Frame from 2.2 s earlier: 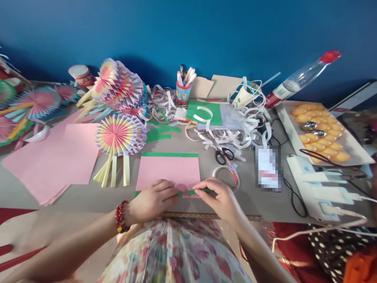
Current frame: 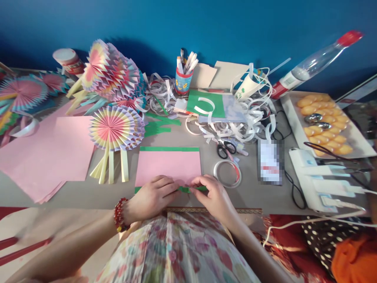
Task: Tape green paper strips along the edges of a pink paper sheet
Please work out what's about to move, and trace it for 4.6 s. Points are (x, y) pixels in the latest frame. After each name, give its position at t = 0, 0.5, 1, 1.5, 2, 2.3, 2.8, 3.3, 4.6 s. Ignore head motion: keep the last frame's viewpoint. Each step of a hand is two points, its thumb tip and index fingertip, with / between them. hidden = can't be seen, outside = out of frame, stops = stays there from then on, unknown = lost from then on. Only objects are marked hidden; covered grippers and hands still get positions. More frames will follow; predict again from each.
left hand: (174, 195)/(179, 194) (174, 195)/(179, 194) (174, 195)/(182, 192) (175, 198)/(182, 193) (175, 196)/(183, 192) (175, 197)/(183, 192) (175, 197)/(183, 192) (173, 196)/(183, 192) (190, 200)/(200, 192)
right hand: (194, 188)/(192, 188) (193, 188)/(192, 187) (194, 188)/(192, 187) (194, 189)/(192, 187) (203, 187)/(201, 187) (203, 187)/(201, 187) (203, 188)/(201, 186) (209, 188)/(204, 184) (211, 199)/(205, 193)

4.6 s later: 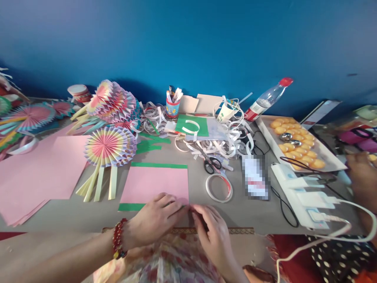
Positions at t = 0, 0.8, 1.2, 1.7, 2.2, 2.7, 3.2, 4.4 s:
left hand: (177, 218)/(187, 209) (177, 219)/(184, 211) (175, 220)/(182, 213) stops
right hand: (198, 215)/(191, 208) (202, 219)/(194, 209) (201, 218)/(193, 207) (201, 219)/(191, 207) (199, 221)/(189, 210) (199, 225)/(186, 210) (201, 227)/(188, 211) (193, 205)/(188, 194)

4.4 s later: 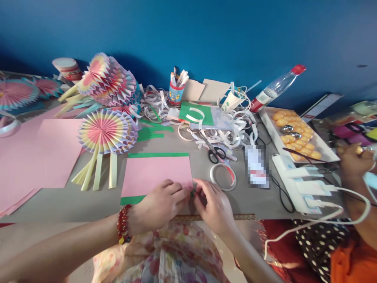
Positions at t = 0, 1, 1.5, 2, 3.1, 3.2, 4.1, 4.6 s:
short green paper strip: (192, 194) (193, 194) (193, 194) (188, 202) stops
pink sheet with green edges: (158, 177) (158, 177) (158, 177) (158, 177) (162, 181) (162, 181) (167, 183) (166, 182)
left hand: (182, 206)/(185, 200) (185, 206)/(184, 203) (181, 206)/(186, 201) (178, 217)/(182, 209) (139, 177)/(146, 163) (137, 175)/(143, 164) (155, 167)/(163, 163) (153, 168)/(163, 163)
right hand: (199, 193)/(194, 183) (202, 193)/(197, 186) (219, 204)/(215, 201) (240, 155)/(235, 148) (180, 171)/(174, 162) (180, 170)/(174, 162) (180, 169)/(176, 164) (182, 168)/(177, 162)

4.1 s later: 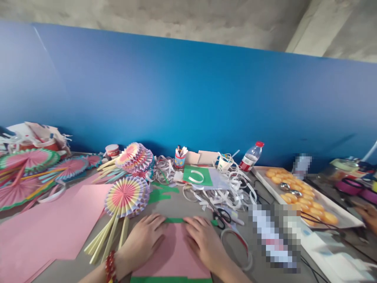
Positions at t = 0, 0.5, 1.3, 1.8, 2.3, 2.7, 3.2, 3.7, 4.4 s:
lavender paper strip: hidden hidden hidden hidden hidden hidden (169, 188) (175, 204) (171, 206)
pink, yellow and lavender paper fan: (125, 197) (125, 197) (125, 197) (125, 197) (125, 197) (125, 197) (113, 192) (115, 192) (148, 194)
left hand: (163, 232)/(170, 226) (161, 232)/(170, 226) (161, 233)/(170, 226) (161, 233)/(169, 227) (160, 233)/(166, 227) (149, 232)/(156, 217) (133, 212)/(133, 215) (145, 203)/(150, 200) (172, 181)/(171, 176)
right hand: (187, 235)/(183, 228) (189, 233)/(183, 225) (186, 173)/(184, 175) (177, 178)/(176, 180) (153, 190)/(153, 188) (152, 190)/(152, 190) (179, 186)/(177, 189) (191, 196)/(186, 201) (212, 226)/(206, 225)

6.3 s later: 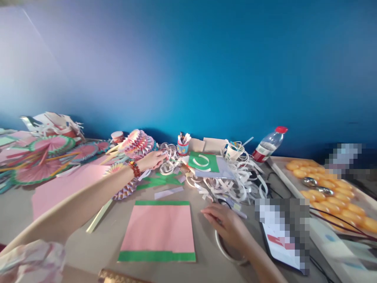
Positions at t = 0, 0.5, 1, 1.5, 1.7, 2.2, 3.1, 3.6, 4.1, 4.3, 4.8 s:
pack of lavender paper: (223, 167) (223, 167) (223, 167) (213, 159) (224, 175) (236, 172) (259, 185) (199, 194) (196, 194) (196, 211) (186, 220)
green paper sheet: (203, 162) (203, 162) (203, 162) (205, 157) (207, 169) (201, 167) (181, 174) stops
curled white backing strip: (201, 161) (201, 161) (201, 161) (201, 163) (200, 164) (195, 157) (185, 161) stops
left hand: (167, 157)/(167, 160) (172, 161)/(174, 154) (205, 178)/(204, 177) (199, 163)/(199, 166) (198, 181)/(200, 183) (197, 180)/(198, 168) (165, 204)/(174, 204) (180, 199)/(184, 201) (167, 190)/(168, 194) (168, 193)/(167, 198) (162, 199)/(157, 205)
right hand: (207, 213)/(201, 216) (206, 213)/(201, 217) (207, 215)/(202, 216) (220, 201)/(216, 195) (245, 186)/(234, 180) (260, 192)/(261, 185) (282, 211)/(292, 204) (225, 208)/(227, 194) (220, 199)/(223, 190) (220, 196)/(220, 181) (199, 193)/(194, 181)

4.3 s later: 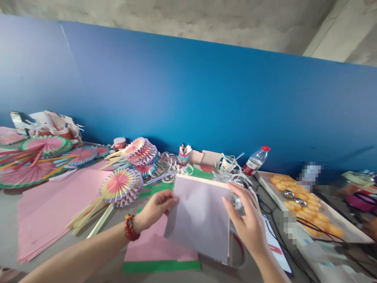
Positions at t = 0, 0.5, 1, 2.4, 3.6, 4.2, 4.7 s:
pack of lavender paper: (200, 217) (191, 227) (185, 227) (198, 250) (221, 272) (210, 270) (208, 249)
left hand: (179, 197)/(175, 203) (173, 203)/(166, 210) (168, 201)/(162, 208) (176, 260)/(183, 254) outside outside (180, 281)/(192, 269)
right hand: (225, 200)/(225, 187) (206, 198)/(202, 187) (196, 197)/(192, 191) (202, 221)/(211, 223) (221, 238)/(228, 248) (212, 238)/(220, 241) (211, 215)/(218, 223)

